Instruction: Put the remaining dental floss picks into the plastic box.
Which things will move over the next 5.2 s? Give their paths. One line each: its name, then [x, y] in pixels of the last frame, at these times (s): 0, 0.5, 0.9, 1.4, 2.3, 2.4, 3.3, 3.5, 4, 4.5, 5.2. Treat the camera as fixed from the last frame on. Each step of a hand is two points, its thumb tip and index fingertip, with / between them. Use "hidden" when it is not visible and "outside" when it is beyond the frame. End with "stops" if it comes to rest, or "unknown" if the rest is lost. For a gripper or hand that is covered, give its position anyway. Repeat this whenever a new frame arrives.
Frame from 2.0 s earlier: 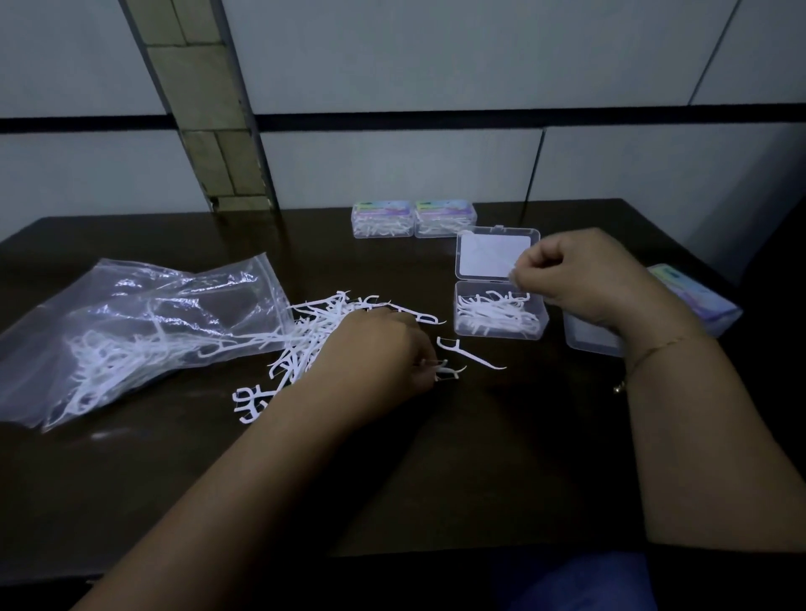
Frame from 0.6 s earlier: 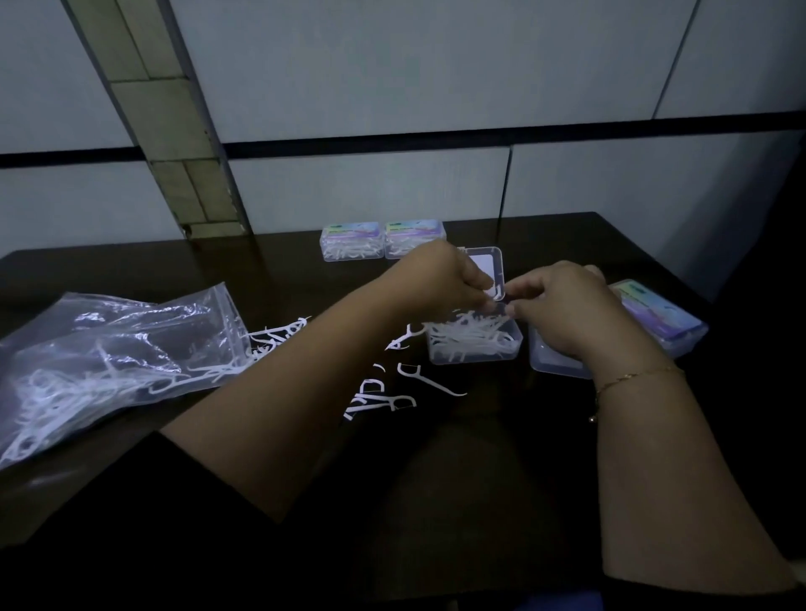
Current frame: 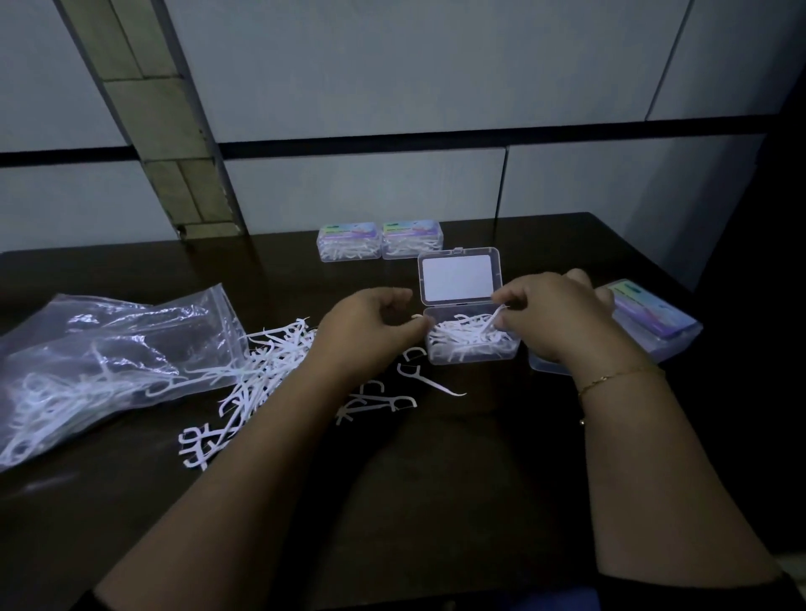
small bunch of white floss picks: [486, 322] [466, 326] hidden hidden hidden hidden hidden hidden hidden hidden hidden
small bunch of white floss picks: [429, 380] [429, 380] [429, 380] [429, 380] [369, 401] [376, 400] [473, 328] [461, 329] hidden hidden hidden
small bunch of white floss picks: hidden hidden hidden hidden hidden hidden [341, 400] [343, 402] [432, 319] [468, 322] hidden
left hand: [434, 322]/[412, 290] [425, 327]/[413, 305] [436, 329]/[431, 295] [387, 333]/[384, 312] [326, 395]/[329, 370] [328, 390]/[331, 369] [341, 401]/[337, 378] [346, 399]/[332, 396] [427, 310]/[422, 314] [461, 308]/[465, 299] [334, 377]/[313, 358]
right hand: [505, 314]/[490, 291] [486, 314]/[485, 312] [461, 312]/[473, 311] [435, 344]/[447, 333] [372, 386]/[376, 389] [385, 383]/[392, 392] [479, 319]/[492, 298] [459, 317]/[471, 294] [498, 278]/[499, 270] [500, 286]/[501, 287] [393, 366]/[373, 341]

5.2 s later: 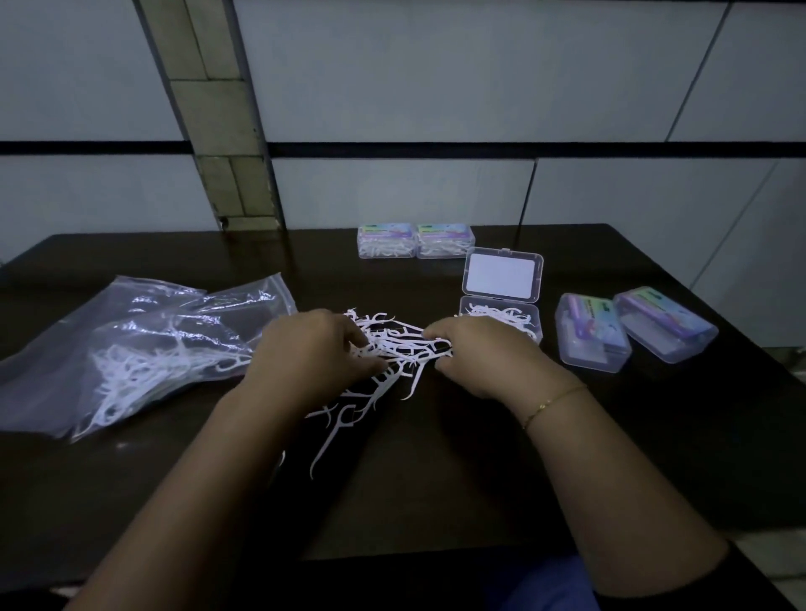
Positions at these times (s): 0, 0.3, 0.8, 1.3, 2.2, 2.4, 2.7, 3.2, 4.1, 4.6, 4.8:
small bunch of white floss picks: [432, 346] [422, 347] [431, 365] [477, 321] hidden hidden hidden hidden hidden hidden hidden
small bunch of white floss picks: hidden hidden [385, 366] [382, 330] [479, 292] [539, 277] [515, 314] hidden hidden hidden hidden
small bunch of white floss picks: hidden hidden hidden hidden hidden hidden hidden hidden [435, 319] [414, 312] [417, 334]
left hand: [390, 361]/[367, 344] [399, 386]/[368, 351] [384, 351]/[378, 358] [387, 335]/[382, 338] [478, 288]/[471, 295] [532, 280]/[525, 282] [509, 305]/[506, 296] [474, 328]/[460, 314] [406, 310]/[423, 311] [367, 332]/[370, 334] [358, 338]/[358, 341]
right hand: [440, 354]/[419, 332] [437, 350]/[425, 344] [438, 366]/[450, 364] [497, 326]/[491, 330] [529, 289]/[525, 296] [546, 285]/[542, 296] [553, 291]/[546, 300] [520, 312]/[518, 307] [488, 298]/[476, 298] [429, 315]/[424, 311] [428, 319]/[419, 317]

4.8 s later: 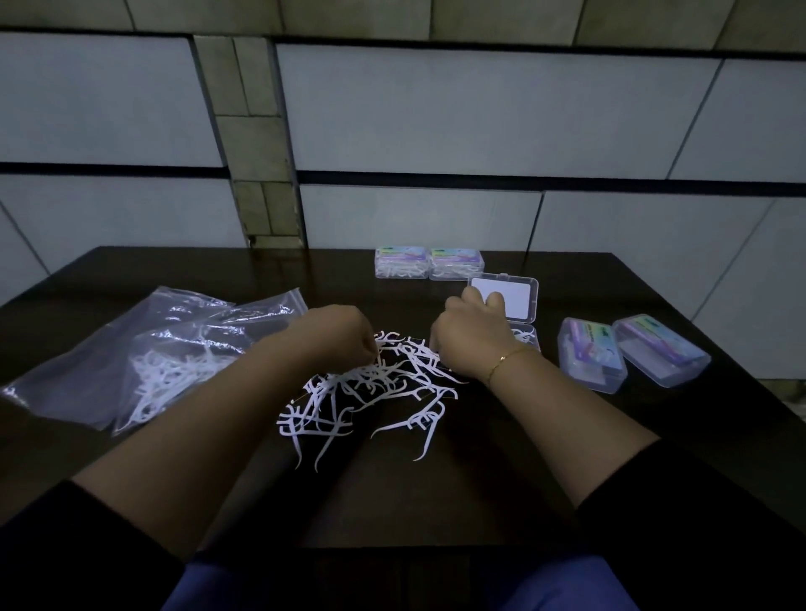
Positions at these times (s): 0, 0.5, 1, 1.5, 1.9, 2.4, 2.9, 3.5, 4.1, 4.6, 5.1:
small bunch of white floss picks: [428, 350] [418, 353] [435, 324] [486, 327] [505, 334] hidden hidden hidden hidden hidden hidden
small bunch of white floss picks: hidden hidden hidden [392, 339] [404, 336] [421, 308] [484, 287] [524, 332] [516, 336] [518, 337] [510, 335]
left hand: [375, 351]/[374, 354] [401, 366]/[380, 344] [384, 337]/[371, 332] [387, 341]/[376, 338] [391, 344]/[389, 337] [417, 316]/[418, 317] [488, 283]/[487, 280] [512, 318]/[514, 314] [483, 337]/[484, 303] [515, 353]/[514, 320] [487, 341]/[469, 304]
right hand: [440, 336]/[431, 335] [428, 348]/[436, 339] [436, 334]/[457, 333] [491, 325]/[504, 316] [492, 322]/[498, 303] [496, 303]/[502, 297] [550, 295]/[542, 299] [551, 311]/[541, 313] [551, 344]/[550, 330] [543, 332]/[539, 321] [536, 333]/[535, 328]

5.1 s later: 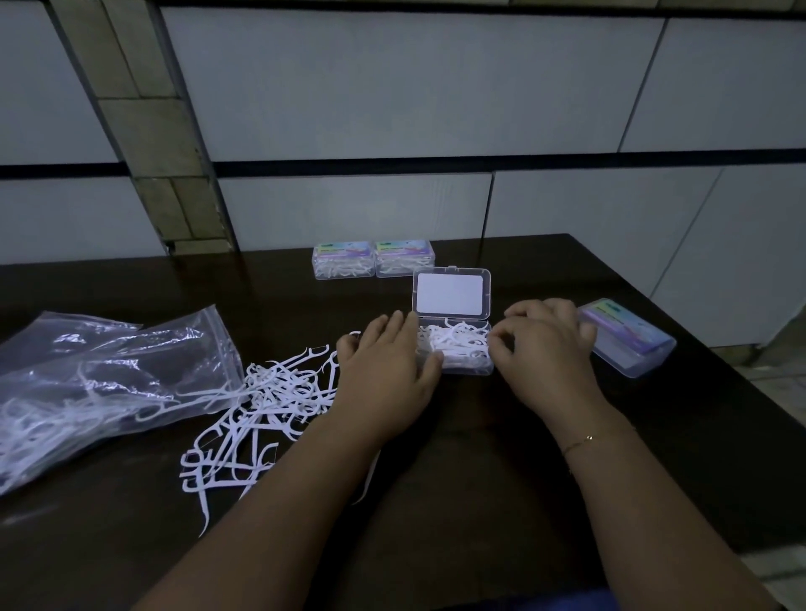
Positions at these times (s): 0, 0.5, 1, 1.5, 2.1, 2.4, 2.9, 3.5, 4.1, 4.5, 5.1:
small bunch of white floss picks: [463, 335] [461, 332] [461, 319] [453, 337] hidden hidden hidden hidden hidden hidden hidden
small bunch of white floss picks: hidden hidden hidden hidden [375, 444] [367, 435] [380, 434] [428, 367] [435, 336] hidden hidden
small bunch of white floss picks: hidden hidden hidden hidden hidden hidden [326, 430] [344, 380] [341, 366] [376, 336] [445, 323]
left hand: [437, 346]/[416, 304] [438, 352]/[423, 306] [439, 352]/[427, 308] [434, 345]/[423, 303] [346, 433]/[328, 420] [338, 433]/[310, 420] [327, 427]/[310, 442] [330, 388]/[325, 390] [336, 378]/[318, 396] [376, 354]/[375, 359] [427, 333]/[432, 314]
right hand: [491, 331]/[490, 325] [472, 311]/[460, 307] [481, 300]/[476, 312] [469, 310]/[468, 305] [357, 459]/[355, 369] [348, 453]/[351, 393] [388, 430]/[397, 445] [445, 377]/[448, 389] [428, 316]/[430, 311] [434, 335]/[433, 318] [466, 322]/[454, 324]

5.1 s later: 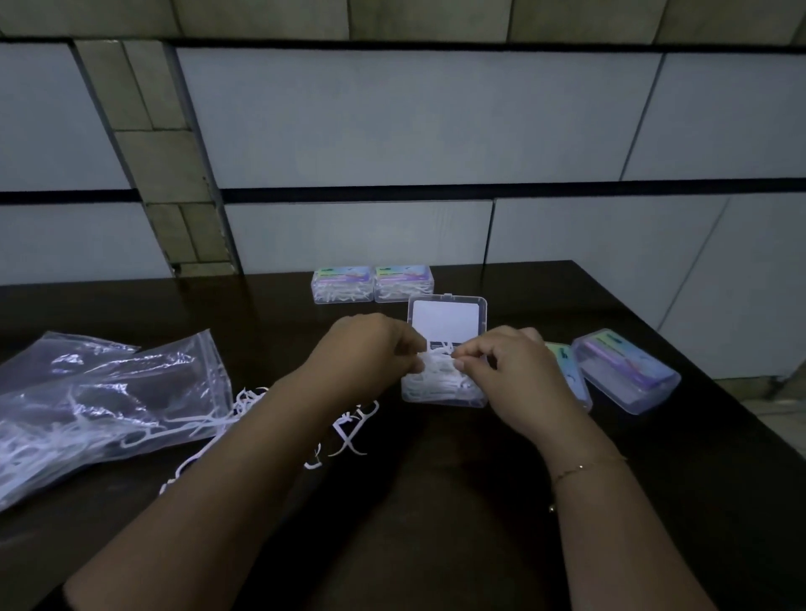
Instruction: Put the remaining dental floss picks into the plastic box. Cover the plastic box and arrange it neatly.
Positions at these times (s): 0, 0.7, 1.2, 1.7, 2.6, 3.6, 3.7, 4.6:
small bunch of white floss picks: [438, 352] [437, 337] [460, 350] hidden hidden hidden hidden hidden
left hand: [420, 362]/[426, 342] [426, 342]/[434, 335] [442, 344]/[453, 326] [405, 341]/[406, 323] [441, 376]/[411, 336] [465, 390]/[389, 294] [460, 393]/[387, 288] [448, 374]/[435, 333]
right hand: [459, 352]/[448, 353] [450, 338]/[450, 308] [496, 317]/[492, 304] [484, 335]/[483, 307] [474, 358]/[470, 335] [503, 348]/[501, 312] [502, 348]/[500, 312] [454, 375]/[450, 351]

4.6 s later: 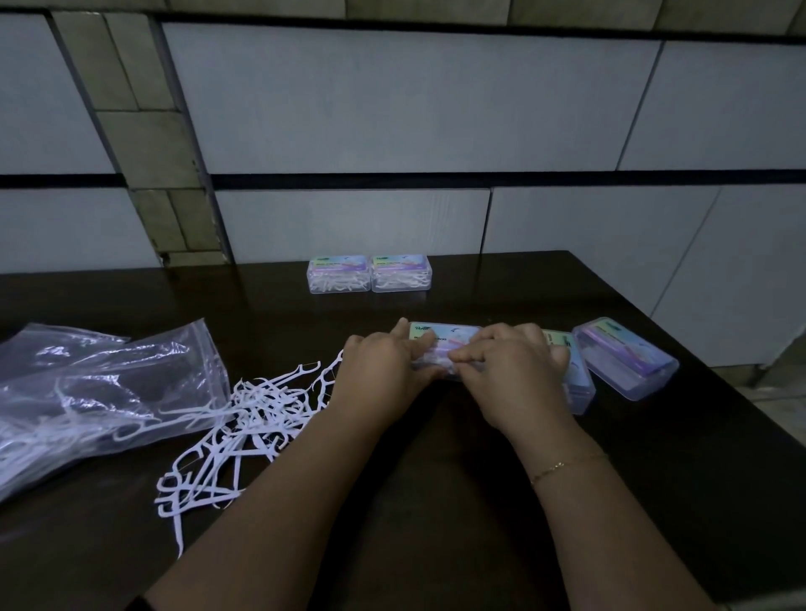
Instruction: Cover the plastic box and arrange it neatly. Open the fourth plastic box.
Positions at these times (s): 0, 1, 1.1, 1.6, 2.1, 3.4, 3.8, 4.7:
clear plastic box with hinged lid: [446, 346] [478, 280] [471, 274] [455, 267] stops
clear plastic box with hinged lid: [572, 370] [572, 370] [572, 370] [525, 369] [489, 368] [461, 391] [429, 360] [437, 363]
left hand: [449, 363]/[435, 322] [400, 308]/[394, 255] [402, 306]/[395, 257] [427, 316]/[418, 268] [472, 389]/[446, 319] [467, 424]/[414, 345] [441, 405]/[379, 321] [232, 487]/[212, 438]
right hand: [456, 363]/[451, 340] [456, 317]/[469, 274] [453, 310]/[463, 265] [468, 309]/[475, 258] [472, 389]/[472, 372] [465, 354]/[454, 333] [434, 352]/[433, 325] [299, 413]/[350, 388]

